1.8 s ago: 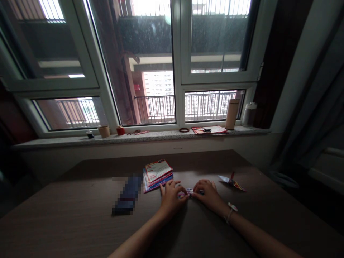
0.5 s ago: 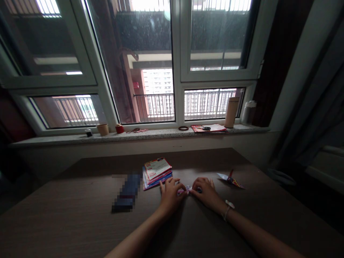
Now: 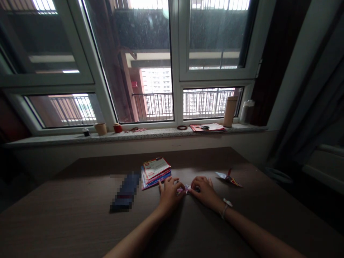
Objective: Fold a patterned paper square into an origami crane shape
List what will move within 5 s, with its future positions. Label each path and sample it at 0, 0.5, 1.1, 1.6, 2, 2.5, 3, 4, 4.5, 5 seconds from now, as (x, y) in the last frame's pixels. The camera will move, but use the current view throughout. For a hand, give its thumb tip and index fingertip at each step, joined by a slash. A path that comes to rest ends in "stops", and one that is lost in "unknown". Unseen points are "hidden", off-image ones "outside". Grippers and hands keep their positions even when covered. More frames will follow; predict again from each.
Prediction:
right hand: (189, 188)/(192, 192) (190, 188)/(192, 192) (190, 188)/(192, 191) (190, 189)/(193, 192) (190, 190)/(192, 193) (190, 190)/(193, 192) (192, 192)/(190, 185) stops

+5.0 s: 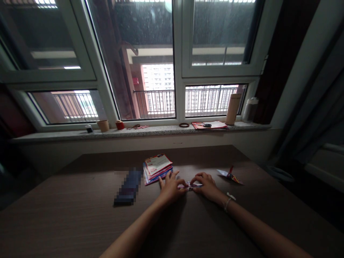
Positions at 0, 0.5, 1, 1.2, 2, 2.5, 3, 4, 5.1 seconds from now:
right hand: (195, 189)/(191, 183) (198, 189)/(193, 185) (195, 188)/(195, 186) (194, 191)/(197, 187) (197, 187)/(190, 183) (196, 188)/(190, 186) (196, 189)/(189, 189) (194, 190)/(189, 188) (191, 186)/(191, 187)

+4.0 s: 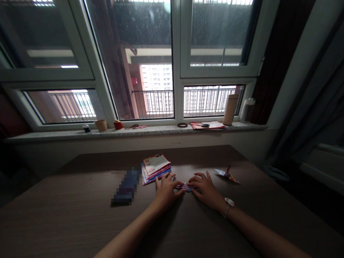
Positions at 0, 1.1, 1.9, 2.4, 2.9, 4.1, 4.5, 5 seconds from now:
right hand: (192, 190)/(187, 188) (189, 185)/(189, 187) (189, 183)/(192, 186) (189, 183)/(192, 186) (189, 182)/(192, 186) (193, 186)/(190, 184) (196, 186)/(191, 185) (189, 186)/(191, 184)

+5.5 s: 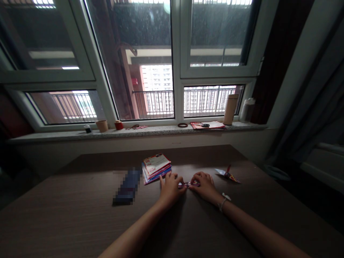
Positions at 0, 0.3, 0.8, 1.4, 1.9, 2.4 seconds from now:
left hand: (186, 187)/(184, 184) (184, 188)/(184, 185) (180, 189)/(182, 186) (181, 189)/(183, 185) (182, 188)/(184, 187) (180, 182)/(180, 175)
right hand: (190, 186)/(191, 184) (193, 186)/(191, 183) (197, 186)/(193, 182) (193, 188)/(188, 186) (192, 189)/(189, 185) (191, 182)/(190, 184)

